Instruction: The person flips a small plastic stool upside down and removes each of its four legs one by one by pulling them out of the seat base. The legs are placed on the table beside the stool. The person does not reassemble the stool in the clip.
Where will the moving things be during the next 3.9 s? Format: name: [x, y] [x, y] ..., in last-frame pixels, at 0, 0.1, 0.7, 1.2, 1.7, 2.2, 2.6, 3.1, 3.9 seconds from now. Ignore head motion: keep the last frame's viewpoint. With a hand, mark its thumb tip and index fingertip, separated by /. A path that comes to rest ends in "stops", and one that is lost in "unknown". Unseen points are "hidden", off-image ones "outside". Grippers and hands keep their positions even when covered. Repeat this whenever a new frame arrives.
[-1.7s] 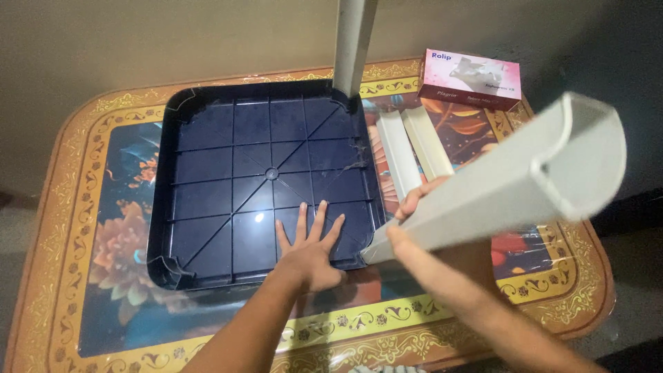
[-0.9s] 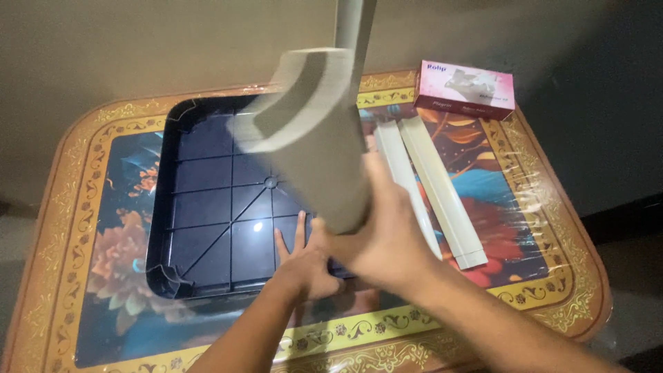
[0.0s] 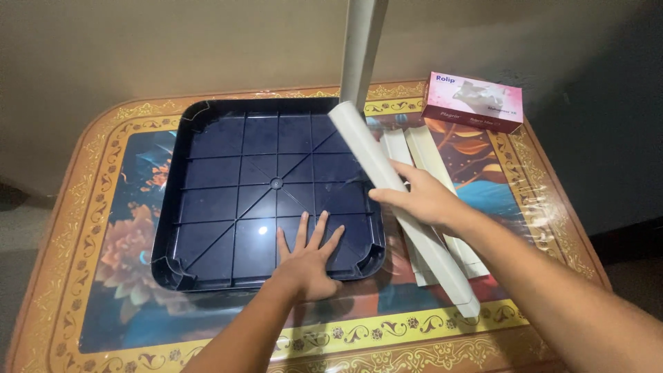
dark blue plastic stool seat: [277, 184] [276, 185] [278, 186] [279, 185] [277, 185] [276, 186] [277, 194] [262, 204] [266, 199]
white plastic stool leg: [404, 207] [412, 207] [441, 207] [435, 210] [413, 175] stops
white plastic stool leg: [362, 44] [362, 44] [362, 44] [362, 44] [362, 44] [362, 44] [362, 44] [362, 44] [404, 64]
left hand: [339, 295]/[340, 228] [339, 295]/[340, 228] [340, 298]/[339, 230] [336, 298]/[340, 230] [334, 296]/[338, 230] [349, 303]/[334, 233] [311, 332]/[314, 245] [357, 314]/[328, 256] [334, 314]/[340, 268]
right hand: [375, 197]/[378, 172] [381, 183]/[399, 164] [433, 172]/[429, 179] [428, 178]/[432, 186] [410, 201]/[404, 180] [389, 238]/[374, 222] [380, 269]/[359, 252] [378, 205]/[386, 175] [375, 142]/[381, 128]

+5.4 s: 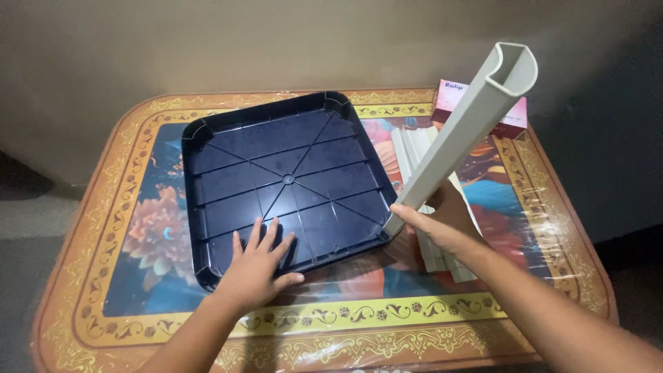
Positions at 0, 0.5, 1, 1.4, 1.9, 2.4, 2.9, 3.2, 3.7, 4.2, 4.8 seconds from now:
dark blue plastic stool seat: [288, 180] [300, 175] [301, 170] stops
white plastic stool leg: [456, 143] [458, 166] [451, 162] [455, 174] [437, 154] [434, 150] [441, 148] [430, 151] [439, 143] [433, 148] [446, 136]
left hand: [303, 280]/[293, 232] [291, 272]/[280, 225] [354, 264]/[336, 219] [354, 270]/[336, 216] [355, 268]/[343, 219] [354, 269]/[342, 221] unknown
right hand: [387, 206]/[387, 213] [387, 231]/[407, 216] [384, 230]/[397, 230] [385, 235]/[405, 207] [409, 199]/[433, 143] [416, 169]/[438, 141] [418, 175]/[441, 143] [406, 180]/[430, 142] [417, 178]/[443, 139] [411, 184]/[439, 143] [422, 161]/[445, 124]

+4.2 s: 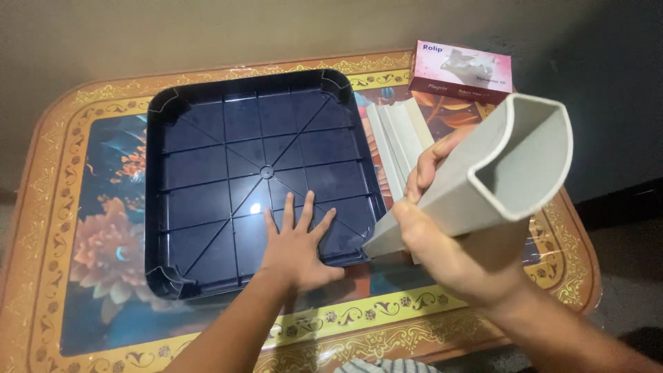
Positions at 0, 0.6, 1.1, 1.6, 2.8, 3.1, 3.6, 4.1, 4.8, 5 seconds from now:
dark blue plastic stool seat: [266, 173] [265, 177] [266, 176] [266, 179] [265, 175] [242, 185] [250, 187] [250, 187] [264, 179] [268, 182]
white plastic stool leg: [456, 202] [468, 170] [458, 187] [457, 169] [324, 146] [322, 180] [334, 195] [343, 198] [423, 165] [429, 174]
left hand: [340, 279]/[330, 211] [338, 278]/[329, 212] [337, 277]/[329, 212] [337, 278]/[329, 213] [339, 280]/[326, 214] [341, 281]/[324, 218] [373, 220]/[363, 185] [334, 208]/[345, 195] [317, 246]/[310, 234] [316, 253]/[309, 241]
right hand: [405, 210]/[440, 157] [418, 180]/[447, 131] [416, 216]/[454, 145] [411, 209]/[426, 165] [309, 211]/[301, 106] [316, 229]/[319, 150] [300, 234]/[312, 173] [386, 208]/[367, 205] [426, 203]/[440, 164] [414, 210]/[431, 173]

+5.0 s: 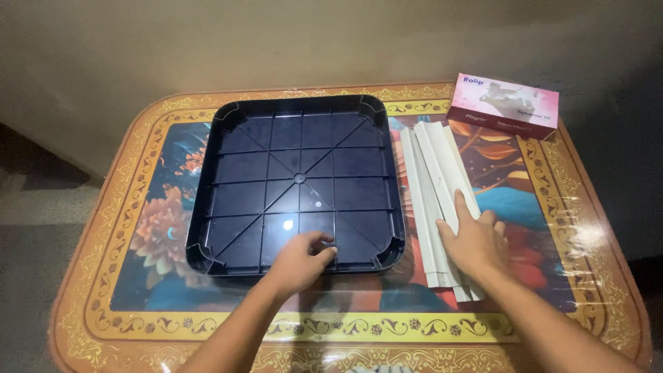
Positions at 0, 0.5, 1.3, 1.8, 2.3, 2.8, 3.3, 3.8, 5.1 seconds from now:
dark blue plastic stool seat: [299, 179] [297, 179] [299, 180] [293, 188] [291, 191] [285, 197] [287, 188] [295, 175] [290, 181]
white plastic stool leg: [459, 192] [455, 193] [464, 191] [464, 191] [464, 191] [464, 191] [464, 191] [464, 191] [446, 176]
left hand: [335, 250]/[331, 239] [332, 284]/[324, 256] [251, 290]/[213, 236] [216, 266]/[175, 226] [267, 275]/[210, 251] [218, 262]/[193, 243] [215, 260]/[215, 249] [206, 214]/[214, 200] [285, 232]/[284, 194]
right hand: [437, 224]/[459, 190] [429, 227]/[461, 193] [402, 267]/[393, 226] [367, 308]/[364, 271] [380, 257]/[380, 232] [344, 270]/[351, 245] [397, 203]/[409, 178] [384, 238]/[404, 215] [436, 205]/[464, 173]

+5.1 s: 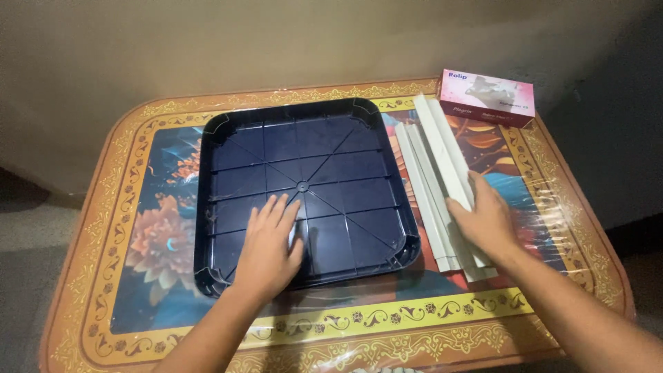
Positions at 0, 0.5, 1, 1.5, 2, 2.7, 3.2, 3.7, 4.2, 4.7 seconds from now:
dark blue plastic stool seat: [302, 188] [304, 158] [304, 158] [307, 184] [305, 183] [304, 186] stops
white plastic stool leg: [454, 174] [377, 211] [409, 168] [500, 138] [437, 178] [442, 162] [455, 161] [440, 153] [417, 167] [474, 141]
left hand: [300, 240]/[297, 201] [340, 228]/[334, 190] [392, 216]/[380, 179] [370, 291]/[351, 231] [347, 284]/[340, 239] [346, 286]/[338, 242] [329, 300]/[316, 247] [327, 296]/[315, 245] stops
right hand: [448, 203]/[472, 170] [423, 180]/[381, 203] [394, 170]/[393, 161] [452, 195]/[466, 154] [404, 226]/[418, 184] [401, 212]/[427, 173] [416, 204]/[446, 173] [405, 195]/[431, 166] [395, 206]/[415, 174] [430, 181]/[452, 154]

